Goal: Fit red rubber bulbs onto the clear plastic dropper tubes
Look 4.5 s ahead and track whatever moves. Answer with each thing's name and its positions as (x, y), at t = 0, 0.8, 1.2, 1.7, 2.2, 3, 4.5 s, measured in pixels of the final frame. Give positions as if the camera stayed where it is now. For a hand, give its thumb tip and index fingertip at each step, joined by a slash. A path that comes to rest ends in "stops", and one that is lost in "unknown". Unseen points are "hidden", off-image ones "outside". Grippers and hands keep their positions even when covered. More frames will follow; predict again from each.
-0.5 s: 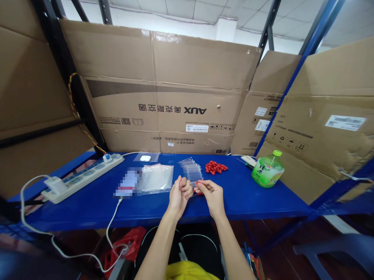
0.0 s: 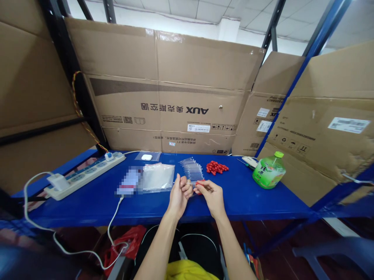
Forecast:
left hand: (181, 174)/(183, 186) (175, 175)/(177, 184) (176, 175)/(178, 184) (178, 174)/(181, 184) (179, 175)/(184, 181) (189, 180)/(192, 180) (186, 175)/(187, 179)
right hand: (197, 185)/(197, 184) (195, 187)/(196, 187) (196, 187)/(196, 188) (197, 187)/(196, 186) (200, 185)/(198, 183) (204, 188)/(205, 187) (216, 170)/(217, 171)

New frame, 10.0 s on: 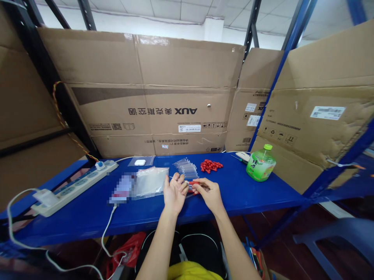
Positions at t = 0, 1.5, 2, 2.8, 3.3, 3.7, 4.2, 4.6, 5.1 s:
clear plastic dropper tube: hidden hidden hidden hidden hidden hidden (176, 181) (183, 184) (177, 186)
right hand: (194, 186)/(193, 182) (193, 186)/(192, 186) (193, 187)/(191, 185) (193, 187)/(189, 185) (196, 180)/(195, 178) (200, 179)/(197, 179) (202, 170)/(201, 171) (196, 176)/(195, 176) (208, 161)/(208, 162)

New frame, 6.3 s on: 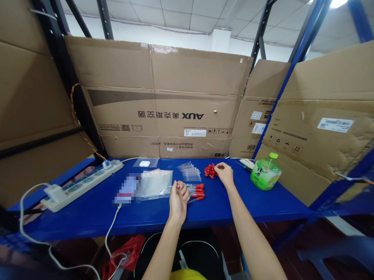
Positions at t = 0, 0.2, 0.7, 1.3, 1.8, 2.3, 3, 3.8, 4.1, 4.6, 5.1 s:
clear plastic dropper tube: (179, 187) (179, 188) (179, 187) (183, 186) (184, 187) (186, 187) (187, 187) (188, 159) (185, 161) stops
red rubber bulb: hidden hidden (214, 167) (212, 170) (197, 187) (197, 187) (197, 187) (197, 161) (192, 161) stops
left hand: (179, 179)/(180, 189) (179, 180)/(180, 189) (179, 179)/(180, 189) (179, 180)/(178, 189) (183, 181)/(182, 190) (184, 181)/(183, 190) (185, 180)/(184, 189) (187, 152)/(182, 159) (180, 152)/(178, 161) stops
right hand: (216, 168)/(216, 168) (217, 167)/(216, 164) (215, 168)/(214, 167) (212, 169)/(211, 167) (196, 189)/(195, 187) (196, 189)/(195, 187) (197, 188)/(196, 187) (195, 162)/(195, 161) (191, 162)/(189, 161) (192, 163)/(190, 164) (191, 164)/(189, 165)

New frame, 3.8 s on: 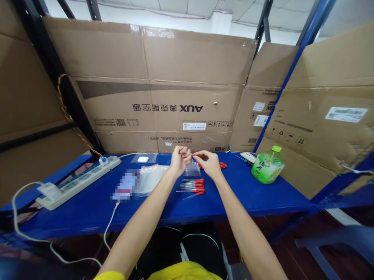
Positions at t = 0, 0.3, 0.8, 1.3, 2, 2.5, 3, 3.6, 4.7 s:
left hand: (185, 147)/(181, 155) (178, 147)/(176, 157) (179, 149)/(177, 158) (179, 150)/(177, 158) (180, 150)/(176, 158) (177, 147)/(175, 157) (175, 146)/(180, 155) (175, 148)/(179, 157) (177, 149)/(182, 158)
right hand: (194, 157)/(194, 157) (190, 157)/(188, 157) (191, 159)/(189, 159) (190, 160)/(187, 160) (188, 162)/(186, 161) (189, 160)/(189, 158) (195, 156)/(195, 156) (193, 158)/(195, 159) (192, 159)/(193, 161)

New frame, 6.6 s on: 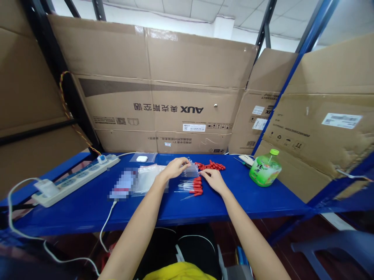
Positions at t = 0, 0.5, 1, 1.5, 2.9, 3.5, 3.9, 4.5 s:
clear plastic dropper tube: (189, 163) (188, 157) (185, 156) (183, 155) (183, 157) stops
red rubber bulb: hidden (225, 166) (227, 159) (191, 152) (191, 158) (190, 159) stops
left hand: (191, 166)/(190, 167) (188, 155)/(186, 157) (179, 148)/(183, 153) (175, 148)/(180, 154) (175, 148)/(174, 159) stops
right hand: (201, 172)/(198, 174) (225, 170)/(221, 164) (227, 161)/(226, 157) (191, 153)/(190, 150) (188, 160)/(189, 158) stops

